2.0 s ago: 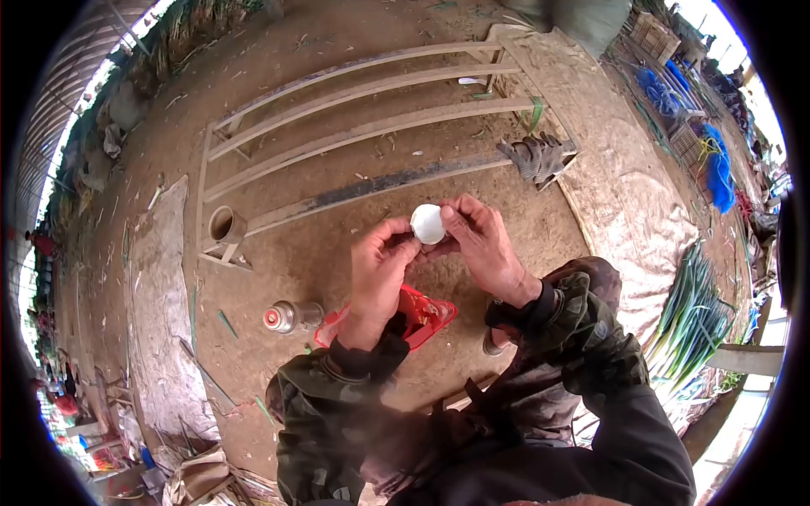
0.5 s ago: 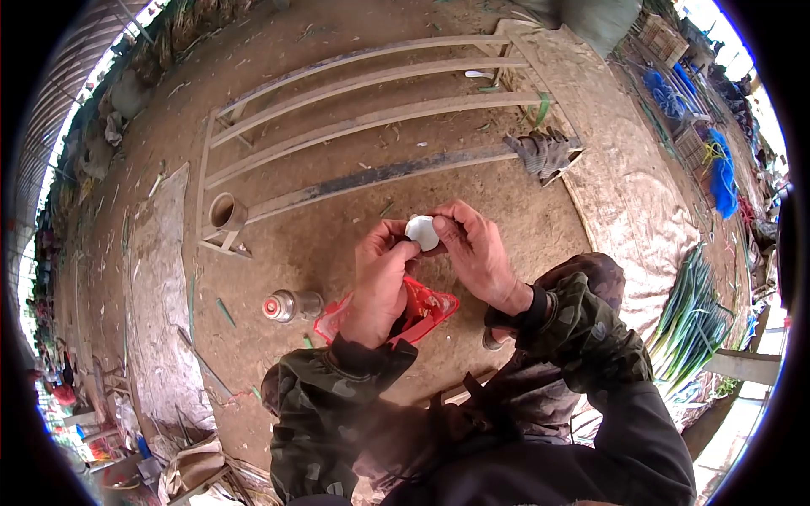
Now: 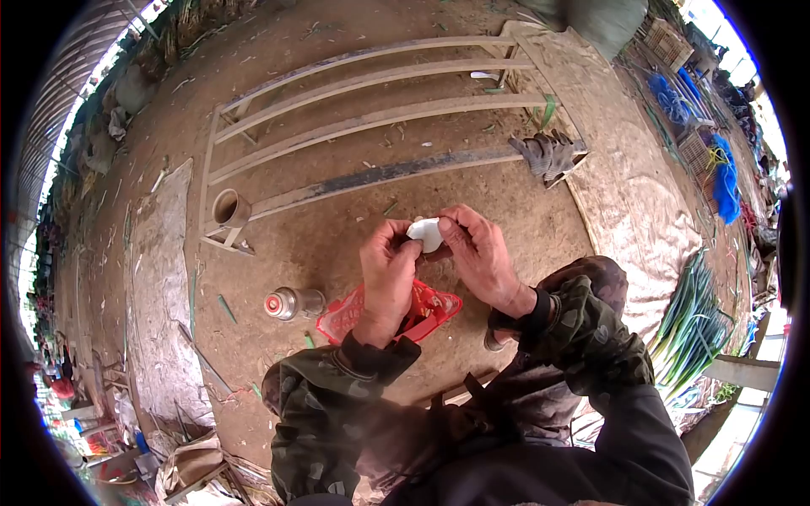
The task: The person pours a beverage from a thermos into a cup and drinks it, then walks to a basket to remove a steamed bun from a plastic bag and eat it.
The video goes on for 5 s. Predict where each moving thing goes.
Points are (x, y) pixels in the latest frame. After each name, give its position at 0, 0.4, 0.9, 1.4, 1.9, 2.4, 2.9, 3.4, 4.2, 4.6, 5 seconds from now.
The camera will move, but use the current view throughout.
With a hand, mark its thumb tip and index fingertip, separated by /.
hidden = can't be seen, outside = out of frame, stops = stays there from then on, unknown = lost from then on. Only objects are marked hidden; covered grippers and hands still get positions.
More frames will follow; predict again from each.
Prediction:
small white food item in peel-back wrapper: (425, 234) (426, 235) (425, 238) (442, 275) (466, 362) (437, 276) (438, 250) (432, 263) (446, 294) (451, 350) (451, 358)
left hand: (417, 244)/(419, 230) (418, 244)/(419, 233) (419, 239)/(414, 241) (430, 271)/(416, 272) (452, 348)/(424, 338) (429, 264)/(417, 265) (422, 257)/(430, 248) (425, 262)/(423, 260) (450, 293)/(421, 287) (463, 363)/(427, 343) (467, 365)/(434, 348)
right hand: (444, 222)/(434, 223) (446, 222)/(435, 228) (443, 224)/(437, 239) (465, 253)/(450, 260) (484, 361)/(466, 361) (455, 255)/(443, 259) (458, 228)/(442, 241) (446, 236)/(433, 252) (472, 263)/(440, 277) (486, 334)/(458, 330) (487, 356)/(462, 344)

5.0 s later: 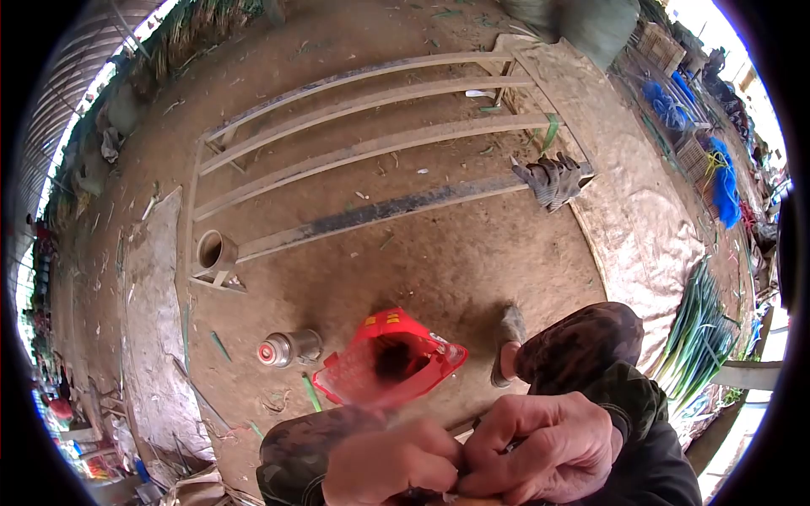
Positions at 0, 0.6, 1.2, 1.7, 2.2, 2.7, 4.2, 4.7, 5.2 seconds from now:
small white food item in peel-back wrapper: (468, 502) (470, 492) (472, 482) (468, 474) (463, 481) (443, 374) (471, 494) (461, 399) (463, 366)
left hand: (485, 505)/(449, 482) (469, 499)/(446, 480) (487, 469)/(450, 466) (474, 469)/(453, 461) (482, 484)/(447, 465) (439, 351)/(418, 368) (496, 484)/(437, 490) (458, 378)/(436, 386) (462, 355)/(434, 336)
right hand: outside/(482, 491) (504, 492)/(487, 487) (515, 480)/(493, 465) (515, 476)/(480, 459) (510, 481)/(479, 468) (473, 342)/(439, 349) (531, 493)/(483, 485) (499, 375)/(462, 383) (471, 359)/(448, 338)

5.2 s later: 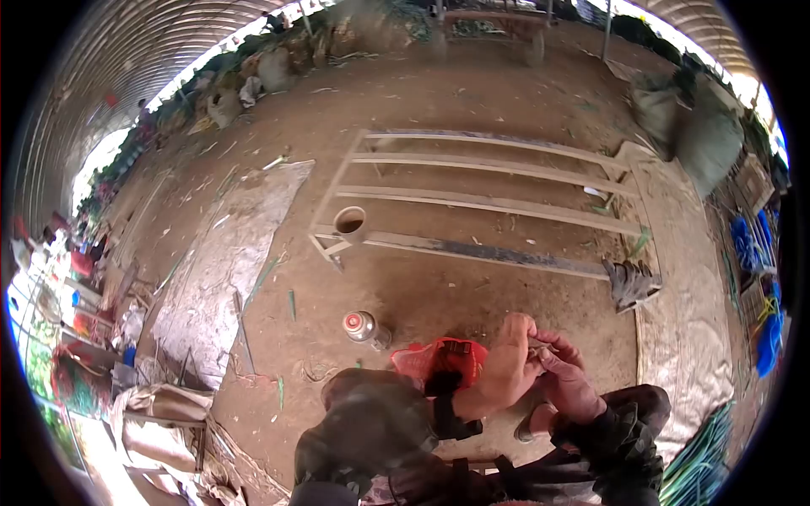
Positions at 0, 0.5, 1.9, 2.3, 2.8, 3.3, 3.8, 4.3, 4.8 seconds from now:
dirty gray work gloves: (630, 283) (630, 283) (630, 283) (631, 282) (632, 261) (534, 324) (555, 323) (637, 239) (631, 253)
left hand: (540, 351)/(532, 327) (508, 292)/(505, 283) (547, 339)/(542, 306) (533, 345)/(529, 325) (537, 329)/(536, 320) (536, 330)/(547, 328) (541, 341)/(541, 346) (527, 342)/(519, 338) (517, 319)/(512, 316)
right hand: (548, 351)/(536, 335) (511, 401)/(508, 405) (611, 279)/(612, 285) (628, 281)/(628, 296) (643, 252)/(638, 250) (544, 329)/(554, 326) (563, 336)/(564, 335) (635, 255)/(633, 260) (610, 233)/(610, 239)

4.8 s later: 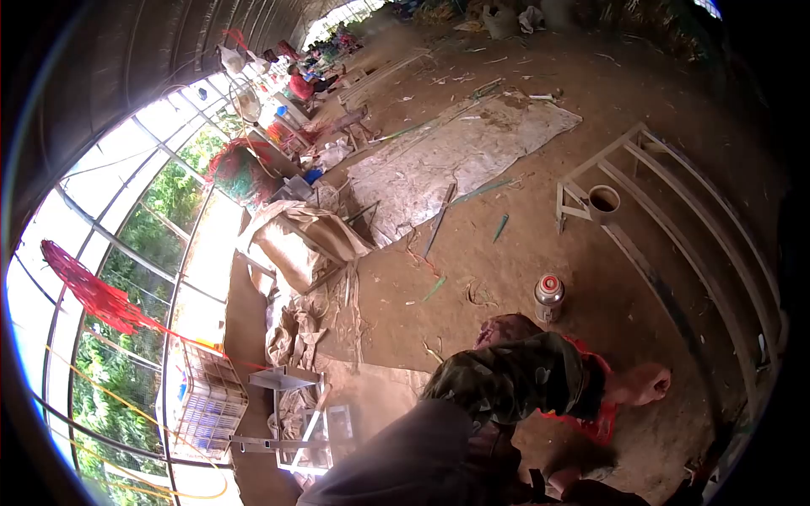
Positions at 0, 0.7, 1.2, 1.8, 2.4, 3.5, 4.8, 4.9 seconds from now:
dirty gray work gloves: (738, 429) (721, 438) stops
red printed bag: (591, 411) (591, 411) (591, 411) (591, 411) (579, 385) (608, 351) stops
steel thermos with red stopper: (549, 297) (549, 297) (549, 297) (549, 297) (549, 297) (549, 297) (585, 221) (603, 210)
left hand: (658, 396)/(658, 390) (656, 389)/(658, 376) (644, 371)/(647, 376) (625, 251)/(621, 233) (565, 204)/(564, 196) (557, 205)/(553, 200) (564, 185)/(545, 169) (567, 188)/(550, 177)

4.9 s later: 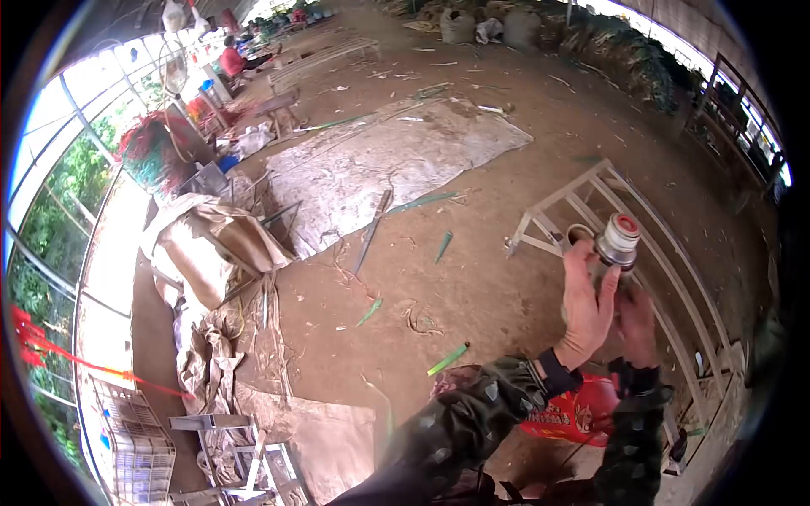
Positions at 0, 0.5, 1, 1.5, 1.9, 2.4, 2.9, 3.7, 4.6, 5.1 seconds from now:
steel thermos with red stopper: (607, 269) (629, 270) (624, 268) (628, 249) (631, 241) (632, 231) (634, 235) (632, 233) (630, 237) (631, 241)
left hand: (614, 265)/(596, 247) (669, 349)/(660, 342) (675, 332)/(667, 331) (678, 322)/(672, 325) (676, 318)/(670, 322) (664, 305)/(666, 330) (659, 303)/(664, 327) (656, 300)/(662, 327) (654, 297)/(661, 326) (655, 299)/(668, 318)
right hand: (618, 287)/(614, 298) (640, 262)/(654, 264) (622, 257)/(635, 251) (621, 248)/(632, 237) (623, 237)/(627, 231) (627, 229)/(629, 225) (628, 232)/(630, 229) (626, 229)/(629, 224) (626, 233)/(627, 231) (627, 236)/(629, 233)

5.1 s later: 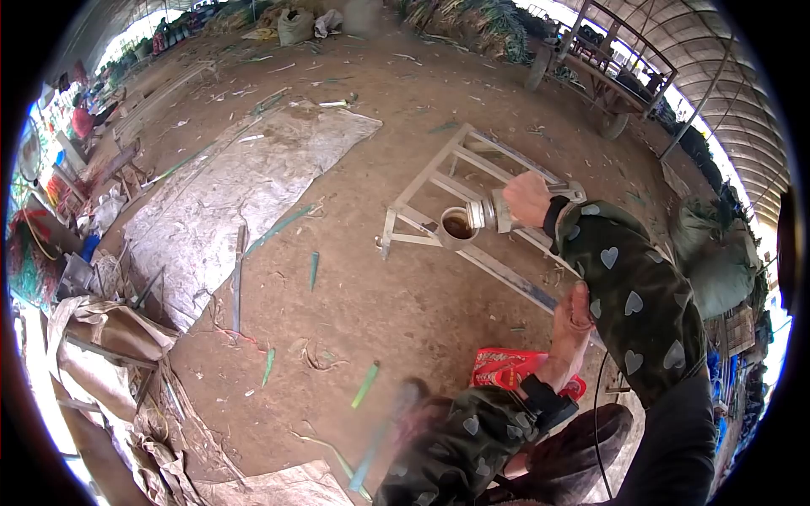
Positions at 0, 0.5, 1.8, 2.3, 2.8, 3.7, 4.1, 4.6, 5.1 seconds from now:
steel thermos with red stopper: (520, 207) (518, 211) (515, 214) (514, 222) (532, 233) (389, 308) (403, 341) (410, 341) (410, 341)
left hand: (580, 281)/(598, 291) (578, 280)/(599, 287) (579, 283)/(598, 292) (580, 282)/(598, 290) (586, 292)/(600, 304) (587, 290)/(595, 276) (589, 297)/(603, 291) (601, 297)/(584, 271) (594, 295)/(577, 271)
right hand: (518, 208)/(519, 205) (517, 206)/(517, 201) (516, 214)/(518, 209) (514, 225)/(525, 215) (531, 221)/(545, 210) (393, 331)/(400, 322) (398, 367)/(405, 351) (458, 248)/(488, 222) (446, 241)/(486, 212)

